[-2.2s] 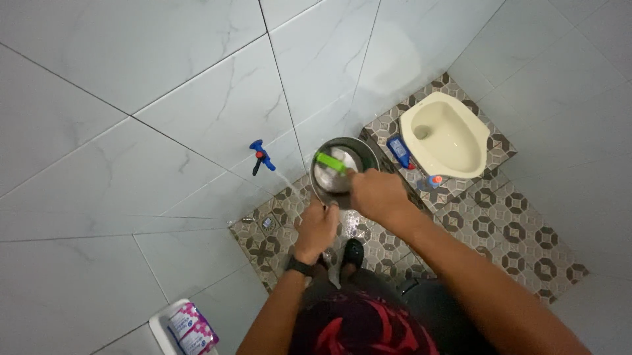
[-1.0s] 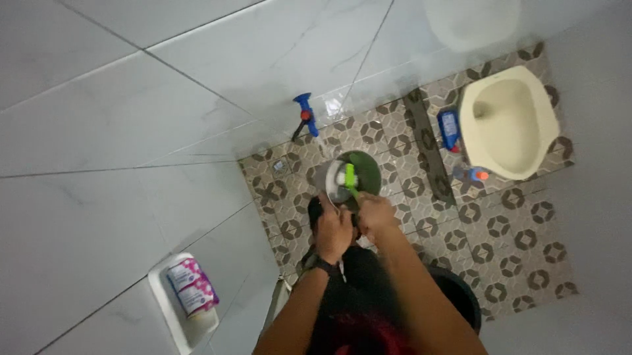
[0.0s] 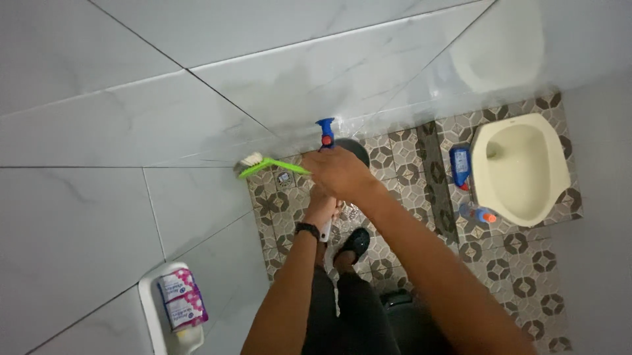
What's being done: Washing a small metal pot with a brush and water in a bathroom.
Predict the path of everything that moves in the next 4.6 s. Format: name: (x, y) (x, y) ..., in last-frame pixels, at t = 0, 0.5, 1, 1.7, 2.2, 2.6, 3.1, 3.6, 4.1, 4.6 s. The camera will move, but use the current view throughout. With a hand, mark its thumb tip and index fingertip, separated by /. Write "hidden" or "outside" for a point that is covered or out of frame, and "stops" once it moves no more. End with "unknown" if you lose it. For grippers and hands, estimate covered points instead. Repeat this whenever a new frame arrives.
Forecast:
gray long-handled pot: (348, 160) (329, 168) (319, 177) (276, 181) (305, 197) (320, 206) (332, 203) (330, 199) (339, 193) (319, 191)
green scrub brush: (272, 163) (272, 162) (276, 172) (260, 154) (271, 180) (342, 181) (353, 188) (354, 188) (354, 199) (338, 201)
left hand: (338, 176)/(339, 192) (342, 177)/(341, 188) (341, 182)/(334, 191) (308, 213)/(274, 189) (328, 223)/(292, 211) (331, 232)/(331, 234) (342, 231)/(338, 226) (339, 219)/(321, 213) (343, 214)/(310, 202) (325, 228)/(307, 200)
right hand: (317, 178)/(306, 165) (316, 176)/(312, 168) (320, 174)/(311, 169) (301, 153)/(290, 146) (311, 176)/(301, 169) (356, 201)/(363, 195) (359, 203)/(366, 206) (361, 205)/(367, 213) (373, 219)/(371, 211) (349, 206)/(352, 209)

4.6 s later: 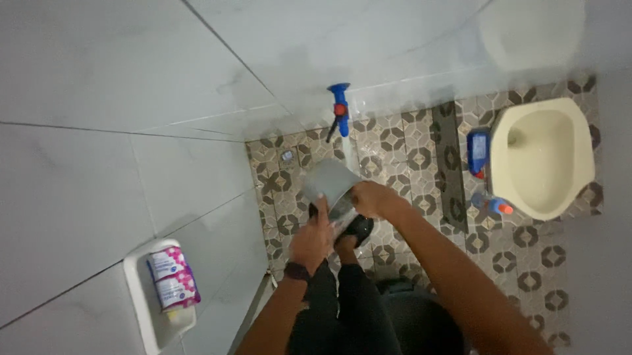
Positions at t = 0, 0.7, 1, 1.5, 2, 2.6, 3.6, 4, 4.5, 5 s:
gray long-handled pot: (331, 186) (278, 187) (300, 187) (345, 186) (423, 233) (441, 182) (411, 171) (438, 203) (443, 220) (451, 201)
green scrub brush: (350, 200) (321, 203) (306, 204) (372, 149) (400, 207) (417, 192) (438, 200) (402, 214) (423, 230) (461, 207)
left hand: (333, 226)/(318, 196) (275, 251)/(276, 210) (290, 241)/(274, 201) (335, 241)/(292, 175) (387, 258)/(377, 206) (396, 235)/(403, 183) (369, 220)/(378, 183) (391, 246)/(405, 204) (400, 253)/(432, 223) (417, 249)/(405, 191)
right hand: (360, 204)/(363, 207) (323, 221)/(317, 206) (312, 210)/(309, 202) (410, 194)/(388, 152) (413, 237)/(433, 217) (433, 202)/(414, 193) (463, 239)/(459, 203) (410, 248)/(408, 229) (433, 246)/(434, 236) (465, 215)/(442, 205)

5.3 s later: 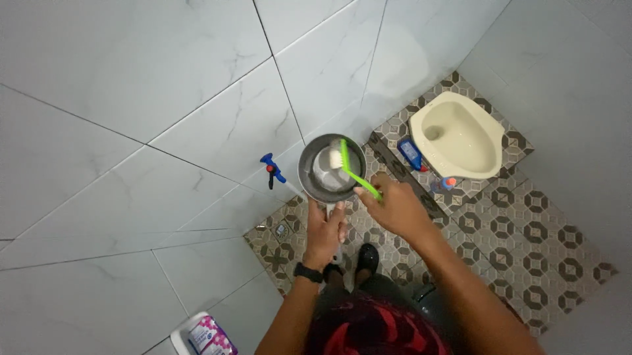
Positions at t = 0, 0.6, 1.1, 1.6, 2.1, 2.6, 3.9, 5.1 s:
gray long-handled pot: (332, 168) (316, 168) (310, 149) (314, 158) (318, 149) (321, 161) (315, 172) (308, 167)
green scrub brush: (349, 171) (324, 180) hidden hidden hidden (325, 186) (324, 167) (296, 173)
left hand: (341, 202)/(327, 182) (266, 181)/(317, 164) (303, 171)/(265, 138) (292, 177)/(282, 146) (312, 168)/(276, 134) (289, 181)/(307, 168) (269, 166)/(297, 156) (266, 163)/(297, 155)
right hand: (356, 191)/(373, 193) (355, 185)/(353, 166) (351, 177)/(350, 158) (331, 190)/(345, 203) (354, 181)/(354, 178) (330, 191)/(320, 185) (351, 191)/(356, 190) (312, 193)/(306, 193)

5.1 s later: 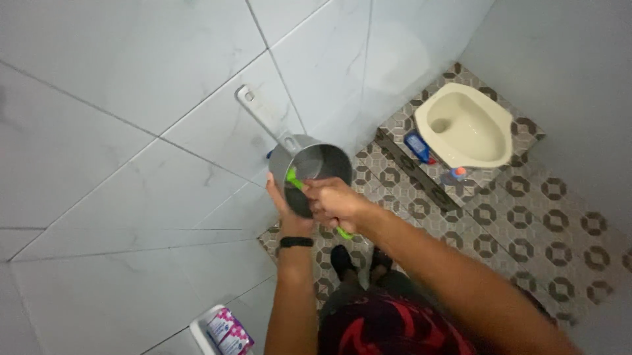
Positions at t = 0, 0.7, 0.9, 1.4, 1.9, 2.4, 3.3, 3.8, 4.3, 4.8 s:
gray long-handled pot: (311, 177) (309, 182) (312, 183) (293, 179) (326, 185) (342, 158) (327, 173) (348, 174) (346, 197) (350, 200)
green scrub brush: (299, 184) (301, 184) (324, 173) (317, 188) (363, 155) (370, 188) (371, 199) (372, 109) (337, 137) (370, 175)
left hand: (269, 177)/(299, 166) (267, 177)/(290, 166) (270, 179)/(292, 165) (256, 186)/(275, 170) (308, 207)/(300, 178) (338, 176)/(323, 161) (306, 192)/(326, 167) (314, 199)/(342, 185) (320, 174)/(317, 195) (315, 163)/(322, 190)
right hand: (317, 203)/(311, 203) (316, 204)/(313, 193) (344, 188)/(347, 188) (341, 193)/(330, 192) (383, 174)/(375, 160) (390, 224)/(380, 189) (385, 207)/(374, 181) (373, 145)/(368, 122) (346, 161)/(347, 121) (394, 208)/(373, 181)

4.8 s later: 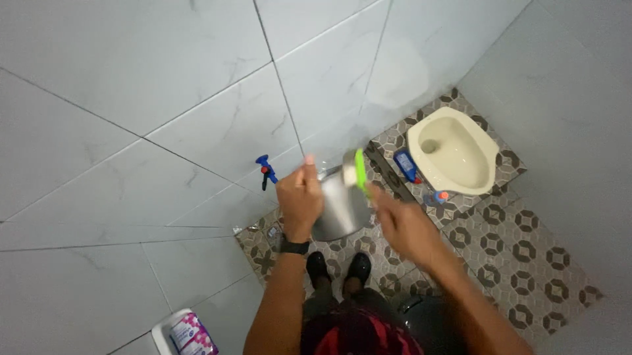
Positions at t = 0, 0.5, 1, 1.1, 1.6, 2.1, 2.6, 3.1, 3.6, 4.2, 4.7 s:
gray long-handled pot: (338, 203) (306, 183) (300, 180) (312, 183) (309, 194) (313, 178) (327, 171) (337, 187) (362, 191) (384, 194) (398, 219)
green scrub brush: (361, 182) (335, 199) (343, 198) (357, 186) (343, 174) (350, 153) (368, 142) (364, 157) (399, 173) (422, 173) (422, 155)
left hand: (309, 162)/(311, 189) (283, 155)/(277, 180) (265, 162)/(257, 182) (273, 161)/(262, 180) (270, 172)/(270, 185) (259, 159)/(277, 172) (279, 164)/(296, 173) (307, 152)/(301, 184) (325, 153)/(318, 181) (355, 159)/(348, 187) (386, 185)/(370, 204)
right hand: (379, 218)/(363, 188) (357, 223)/(344, 201) (359, 232)/(343, 213) (372, 212)/(362, 195) (357, 195)/(346, 182) (344, 177)/(346, 163) (353, 173)/(374, 141) (377, 197)/(365, 166) (409, 208)/(403, 175) (439, 205)/(430, 175) (427, 191)/(426, 163)

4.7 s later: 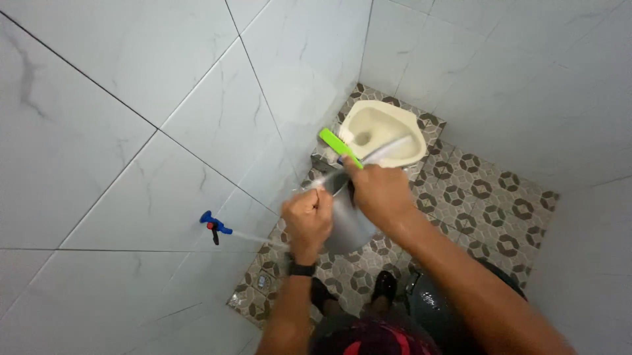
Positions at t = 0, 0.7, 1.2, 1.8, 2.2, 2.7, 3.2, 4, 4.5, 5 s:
gray long-handled pot: (344, 214) (324, 210) (311, 210) (354, 256) (334, 251) (326, 226) (323, 222) (314, 231) (338, 243) (340, 243)
green scrub brush: (342, 150) (342, 164) (382, 134) (333, 125) (337, 161) (326, 196) (306, 171) (312, 193) (318, 164) (323, 144)
left hand: (321, 188)/(314, 210) (289, 188)/(287, 210) (339, 231)/(328, 252) (342, 240)/(334, 195) (310, 237)/(316, 216) (311, 224)/(304, 198) (303, 220)/(295, 198) (293, 226)/(290, 204) (321, 236)/(316, 212) (327, 233)/(320, 208)
right hand: (359, 179)/(348, 155) (371, 179)/(359, 164) (372, 144)/(381, 127) (340, 154)/(338, 123) (352, 186)/(340, 169) (351, 230)/(327, 198) (326, 202)/(310, 175) (341, 225)/(314, 195) (342, 192)/(323, 167) (345, 176)/(328, 147)

